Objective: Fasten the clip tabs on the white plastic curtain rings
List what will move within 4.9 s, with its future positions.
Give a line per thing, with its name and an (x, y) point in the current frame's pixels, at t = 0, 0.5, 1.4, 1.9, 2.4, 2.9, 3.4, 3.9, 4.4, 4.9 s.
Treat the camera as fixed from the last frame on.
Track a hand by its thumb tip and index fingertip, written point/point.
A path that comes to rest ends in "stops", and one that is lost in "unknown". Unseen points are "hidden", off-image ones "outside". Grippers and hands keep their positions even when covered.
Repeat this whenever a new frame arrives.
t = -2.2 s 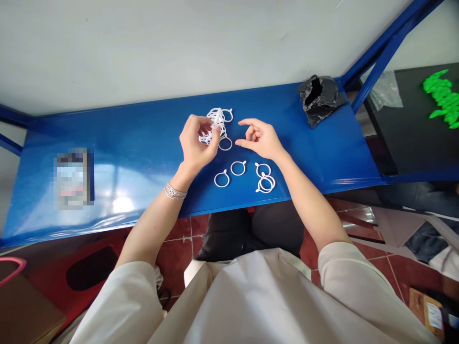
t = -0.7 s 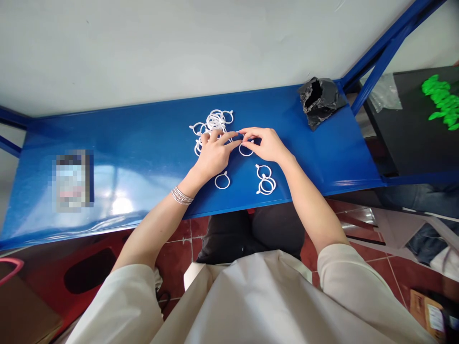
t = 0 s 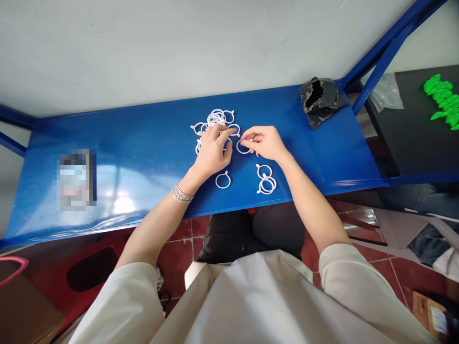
white plastic curtain ring: (244, 146) (239, 146) (240, 147) (244, 150) (244, 148) (242, 145) (241, 141) (240, 139) (233, 128) (233, 128)
white plastic curtain ring: (223, 181) (223, 181) (223, 181) (223, 181) (223, 181) (223, 181) (223, 181) (223, 181) (228, 170) (235, 164)
left hand: (231, 143)/(236, 132) (240, 142)/(238, 138) (241, 139)/(226, 156) (238, 139)/(233, 148) (237, 139)/(232, 149) (241, 143)/(232, 156) (241, 144)/(235, 156) (233, 148)/(224, 154) (230, 163)/(228, 165) (233, 160)/(236, 156)
right hand: (238, 144)/(241, 141) (232, 150)/(238, 142) (229, 156)/(246, 154) (235, 148)/(239, 145) (235, 143)/(240, 149) (235, 154)/(241, 153) (237, 152)/(248, 158) (234, 147)/(237, 136) (235, 136)/(237, 121) (234, 146)/(241, 147)

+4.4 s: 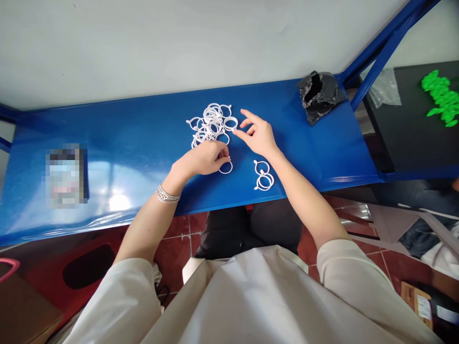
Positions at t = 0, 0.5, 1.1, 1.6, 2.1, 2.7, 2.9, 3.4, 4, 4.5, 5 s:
white plastic curtain ring: (225, 166) (232, 160) (237, 146) (238, 149) (236, 135) (241, 146) (242, 147) (243, 146) (241, 137) hidden hidden
left hand: (227, 159)/(225, 161) (231, 156)/(233, 152) (236, 142)/(233, 141) (246, 148)/(230, 155) (239, 136)/(231, 148) (238, 137)/(231, 148) (238, 136)/(230, 151) (239, 137)/(230, 151) (235, 133)/(229, 147) (223, 129)/(216, 127) (217, 133)/(215, 130)
right hand: (232, 131)/(234, 116) (232, 142)/(238, 143) (231, 147)/(238, 144) (234, 157)/(245, 151) (232, 142)/(236, 136) (231, 146)/(235, 146) (231, 148)/(236, 149) (230, 146)/(239, 149) (230, 140)/(233, 140) (237, 127)/(242, 122) (238, 129)/(241, 127)

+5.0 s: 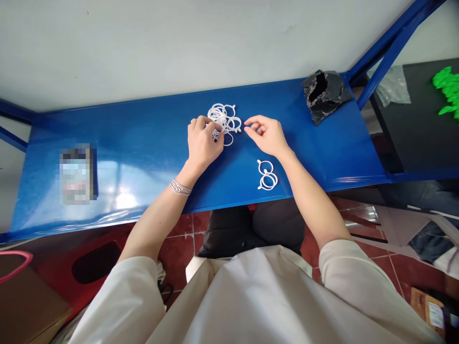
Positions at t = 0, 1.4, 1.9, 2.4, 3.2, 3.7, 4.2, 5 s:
white plastic curtain ring: (265, 167) (241, 142) (242, 139) (241, 144) (240, 145) hidden hidden hidden
white plastic curtain ring: (270, 180) (270, 180) (270, 180) (270, 180) (270, 180) (270, 180) (273, 174) (245, 141)
left hand: (221, 133)/(219, 130) (250, 143)/(240, 145) (245, 138)/(239, 149) (243, 138)/(234, 140) (248, 143)/(232, 150) (227, 127)/(220, 130) (222, 126)/(213, 125) (244, 134)/(236, 137)
right hand: (242, 129)/(244, 127) (237, 149)/(244, 146) (241, 143)/(247, 145) (240, 138)/(245, 138) (233, 151)/(246, 148) (239, 133)/(245, 127) (266, 176)/(267, 168) (235, 140)/(243, 142)

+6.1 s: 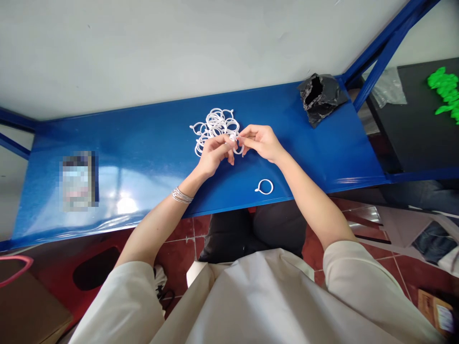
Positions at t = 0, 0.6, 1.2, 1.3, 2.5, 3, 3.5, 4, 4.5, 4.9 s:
white plastic curtain ring: (265, 186) (265, 186) (265, 186) (265, 186) (249, 156) (244, 142) (238, 143) (237, 149) (239, 149) (246, 157)
left hand: (238, 140)/(230, 148) (239, 140)/(231, 151) (242, 142)/(233, 152) (237, 137)/(229, 146) (216, 132)/(211, 128) (223, 132)/(217, 129) (245, 144)/(235, 146) (238, 151)/(227, 154) (240, 143)/(236, 156) (242, 152)/(236, 159)
right hand: (234, 141)/(238, 140) (230, 148)/(239, 154) (230, 149)/(241, 156) (229, 147)/(230, 143) (250, 153)/(251, 154) (242, 140)/(240, 136) (235, 147)/(239, 143) (234, 135)/(254, 150) (238, 141)/(244, 150) (236, 150)/(245, 153)

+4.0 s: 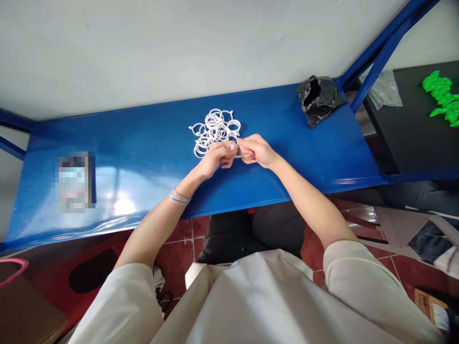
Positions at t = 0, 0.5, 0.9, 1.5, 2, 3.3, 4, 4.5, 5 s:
white plastic curtain ring: (237, 150) (239, 150) (246, 158) (243, 151) (245, 136) hidden hidden hidden hidden
pile of white plastic curtain rings: (215, 130) (215, 130) (215, 130) (215, 130) (215, 130) (236, 145) (257, 162) (255, 165) (251, 168)
left hand: (237, 153)/(226, 155) (240, 145)/(235, 157) (242, 153)/(236, 160) (240, 150)/(235, 156) (230, 140)/(220, 127) (249, 175)/(241, 132) (258, 174)/(256, 153) (250, 157)/(251, 157) (220, 125)/(220, 139)
right hand: (234, 136)/(253, 151) (237, 143)/(243, 151) (236, 151)/(244, 154) (235, 159)/(240, 158) (237, 140)/(237, 135) (229, 163)/(229, 132) (247, 183)/(249, 146) (246, 174)/(249, 143) (215, 128)/(225, 137)

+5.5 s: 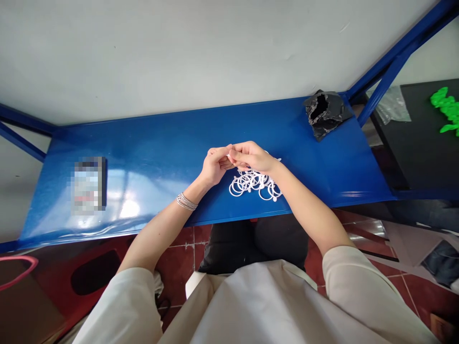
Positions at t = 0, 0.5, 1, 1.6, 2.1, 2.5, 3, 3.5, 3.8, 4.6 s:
white plastic curtain ring: (231, 153) (233, 146) (236, 148) (233, 149) (215, 139) (218, 132) stops
white plastic curtain ring: hidden hidden hidden hidden (262, 156) (259, 147) (244, 152) (241, 157) (241, 153) (236, 143)
left hand: (233, 142)/(219, 163) (234, 139)/(224, 159) (239, 146)/(233, 155) (241, 147)/(238, 151) (223, 140)/(213, 132) (219, 137)/(205, 122) (241, 156)/(242, 154) (249, 159)/(241, 164) (242, 148)/(227, 161) (241, 146)/(237, 152)
right hand: (226, 153)/(235, 163) (232, 134)/(236, 147) (236, 138)/(243, 148) (236, 138)/(241, 148) (255, 145)/(259, 144) (256, 142)/(258, 142) (240, 146)/(243, 145) (234, 150)/(247, 159) (241, 135)/(253, 153) (236, 139)/(238, 142)

